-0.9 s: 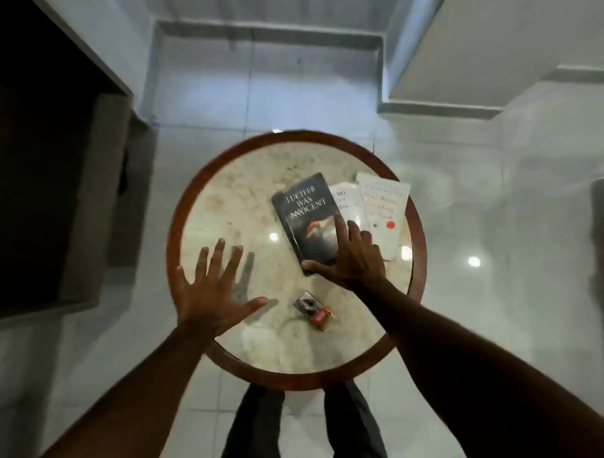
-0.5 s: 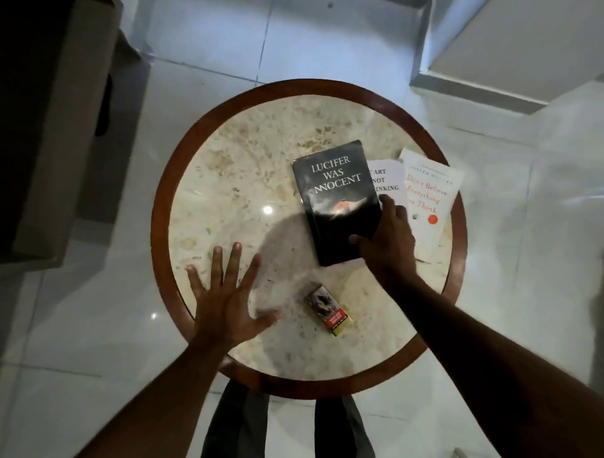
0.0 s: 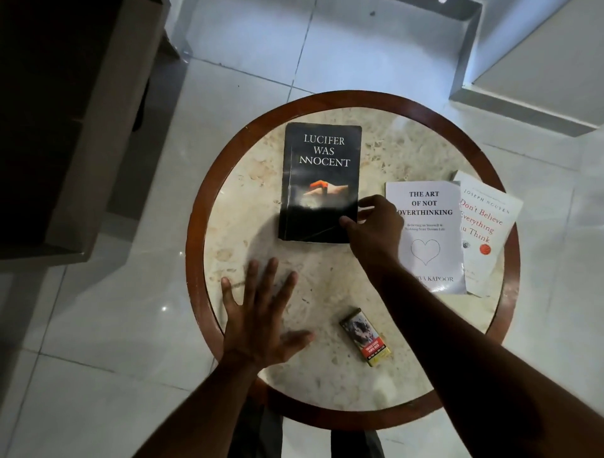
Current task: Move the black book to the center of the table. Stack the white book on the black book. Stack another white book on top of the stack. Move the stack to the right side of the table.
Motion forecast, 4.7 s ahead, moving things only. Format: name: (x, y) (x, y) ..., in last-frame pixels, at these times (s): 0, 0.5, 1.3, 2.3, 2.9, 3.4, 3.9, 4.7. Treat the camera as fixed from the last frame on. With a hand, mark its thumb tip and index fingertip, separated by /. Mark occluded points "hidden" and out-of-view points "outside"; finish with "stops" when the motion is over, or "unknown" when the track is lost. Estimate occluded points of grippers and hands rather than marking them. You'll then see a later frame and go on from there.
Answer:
black book "Lucifer Was Innocent": (321, 182) (291, 187) (291, 187) (291, 187) (291, 187) (286, 179) (326, 145) (423, 151)
white book "The Art of Not Overthinking": (427, 236) (422, 235) (331, 183) (331, 183) hidden hidden (329, 162) hidden
white book "Don't Believe Everything You Think": (482, 229) (482, 229) (482, 229) (406, 160) (333, 184) (328, 184) (334, 186) (412, 221)
left hand: (313, 332)/(291, 269) (314, 332)/(290, 269) (311, 332)/(289, 271) (309, 331)/(288, 270) (298, 228)/(269, 207) (294, 177)/(294, 169) (286, 189)/(277, 154) (374, 200)/(366, 195)
right hand: (342, 218)/(356, 207) (431, 255)/(456, 239) (362, 200)/(378, 200) (416, 203)/(441, 183) (366, 190)/(370, 190) (362, 201)/(372, 181) (371, 193)/(368, 159) (448, 208)/(451, 209)

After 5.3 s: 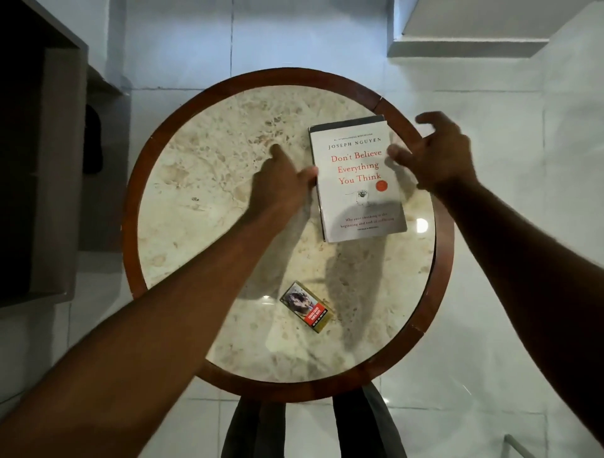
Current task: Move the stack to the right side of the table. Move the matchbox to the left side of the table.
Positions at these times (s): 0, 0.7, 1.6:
small red and yellow matchbox: (307, 306) (275, 259) (211, 140)
left hand: (313, 166)/(279, 153) (270, 308)/(246, 263) (271, 306)/(243, 261)
right hand: (386, 143)/(412, 126) (259, 279)/(271, 235) (195, 153)/(211, 97)

